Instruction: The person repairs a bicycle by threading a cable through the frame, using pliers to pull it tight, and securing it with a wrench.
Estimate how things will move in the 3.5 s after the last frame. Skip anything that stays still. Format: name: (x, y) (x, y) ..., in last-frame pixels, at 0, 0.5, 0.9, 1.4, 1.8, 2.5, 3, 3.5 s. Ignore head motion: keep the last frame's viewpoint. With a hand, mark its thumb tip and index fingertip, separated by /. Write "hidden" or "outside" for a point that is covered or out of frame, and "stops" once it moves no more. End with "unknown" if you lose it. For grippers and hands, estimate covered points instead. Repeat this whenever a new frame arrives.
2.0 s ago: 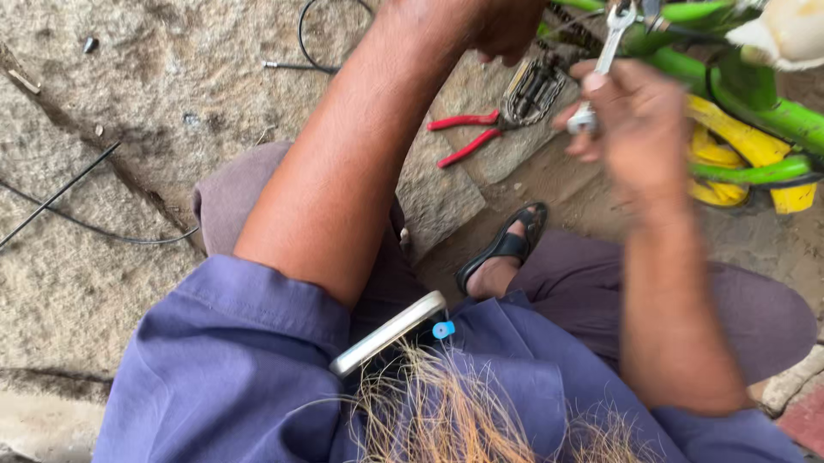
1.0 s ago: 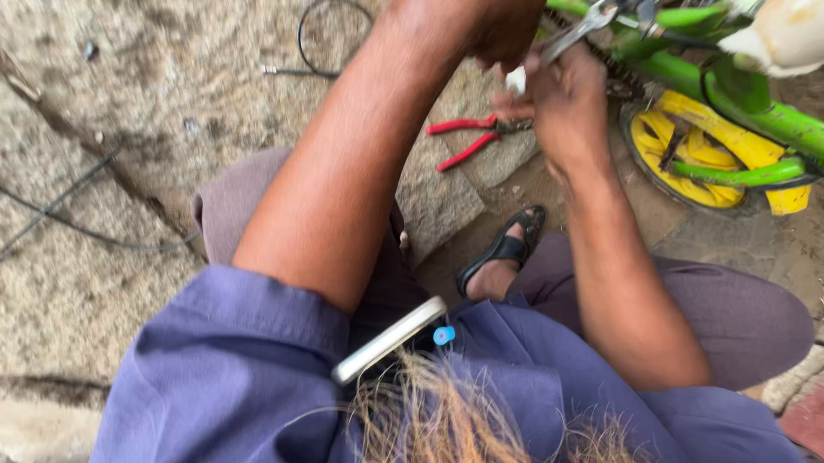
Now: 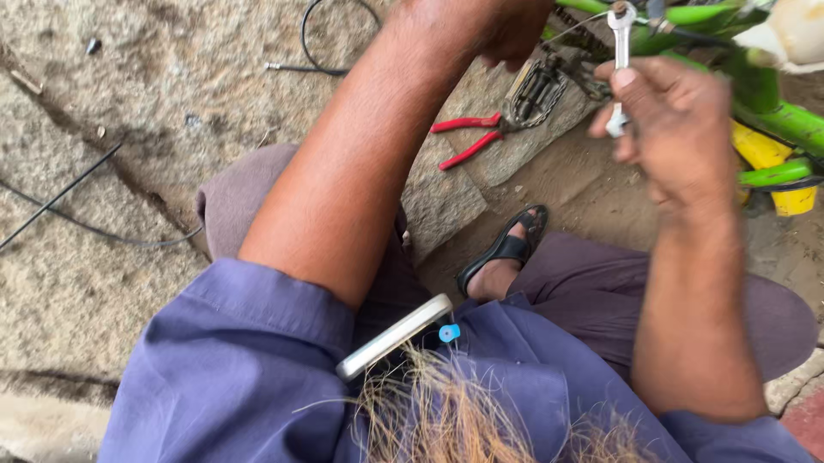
silver open-ended wrench: (622, 64) (629, 64) (582, 72) (566, 54) (592, 65) (642, 62) (567, 72) outside
green child's bicycle with yellow wheels: (734, 84) (734, 84) (734, 84) (734, 84) (734, 84) (734, 84) (734, 84) (748, 102)
left hand: (499, 48)/(500, 31) (500, 48)/(504, 32) (499, 45)/(503, 28) (501, 45)/(508, 30) (498, 43)/(505, 27) (504, 37)/(512, 20) (504, 30)/(506, 14) outside
right hand: (614, 73)/(597, 71) (625, 73)/(607, 70) (569, 72)/(553, 69) (556, 55)/(532, 63) (589, 51)/(563, 57) (643, 56)/(629, 67) (566, 61)/(537, 80) outside/(821, 148)

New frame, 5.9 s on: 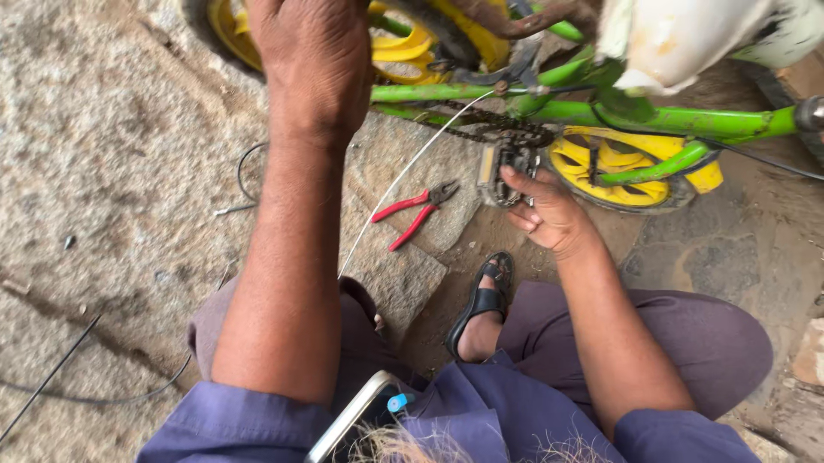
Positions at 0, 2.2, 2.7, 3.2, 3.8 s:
silver open-ended wrench: hidden (453, 148) (509, 146) (510, 104) (490, 97)
green child's bicycle with yellow wheels: (595, 111) (533, 123) hidden hidden (567, 106)
right hand: (513, 176)/(510, 178) (433, 161)/(434, 153) (505, 162)/(495, 148) (508, 108)/(501, 100) (485, 105)/(478, 93)

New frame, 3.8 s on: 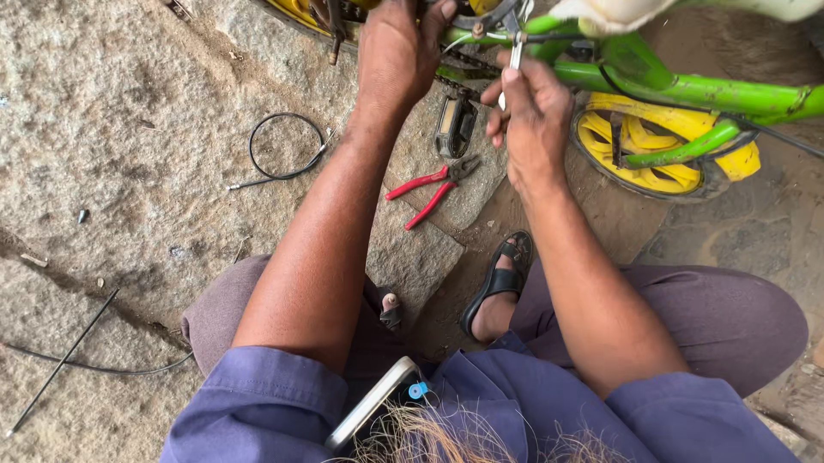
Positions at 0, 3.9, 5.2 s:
red-handled pliers: (436, 185) (476, 191) (586, 127)
green child's bicycle with yellow wheels: (603, 77) (608, 110) (608, 110)
left hand: (447, 6)/(431, 1) (501, 18)/outside (487, 50)/(443, 16)
right hand: (507, 76)/(499, 63) (450, 199)/(452, 207) (579, 182)/(593, 162)

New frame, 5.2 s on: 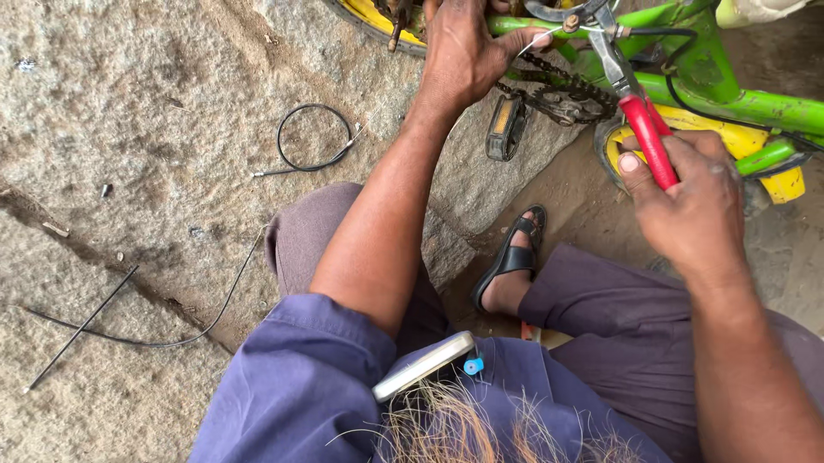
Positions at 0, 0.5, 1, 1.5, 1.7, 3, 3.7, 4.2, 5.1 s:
silver open-ended wrench: hidden outside hidden hidden hidden (525, 139) (676, 52) (656, 66) (615, 77)
red-handled pliers: (635, 109) (577, 118) (461, 211) stops
right hand: (622, 162)/(634, 146) (554, 180)/(568, 184) (408, 229)/(426, 206) (370, 190)/(384, 167) (360, 186)/(372, 165) (488, 174)/(480, 174) (602, 93)/(595, 103) (597, 89)/(586, 87) (582, 81)/(567, 92)

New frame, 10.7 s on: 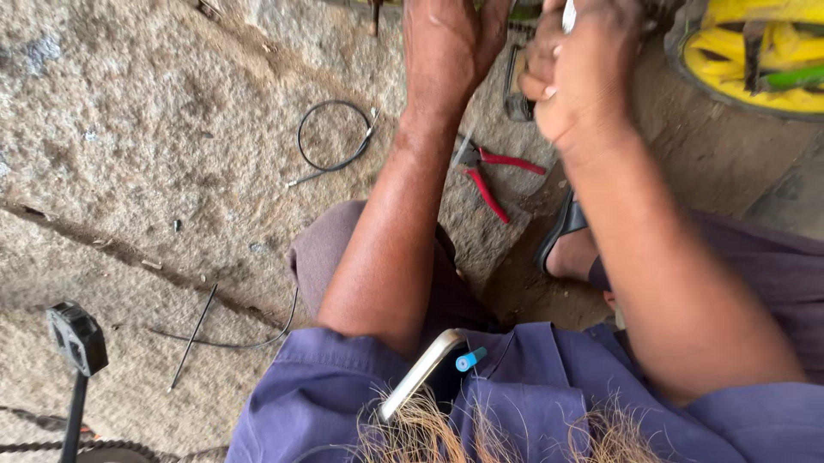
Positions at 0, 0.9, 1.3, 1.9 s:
silver open-ended wrench: (569, 18) outside hidden hidden
right hand: outside/(563, 19) outside (473, 158)/(475, 172) (492, 206)/(502, 160)

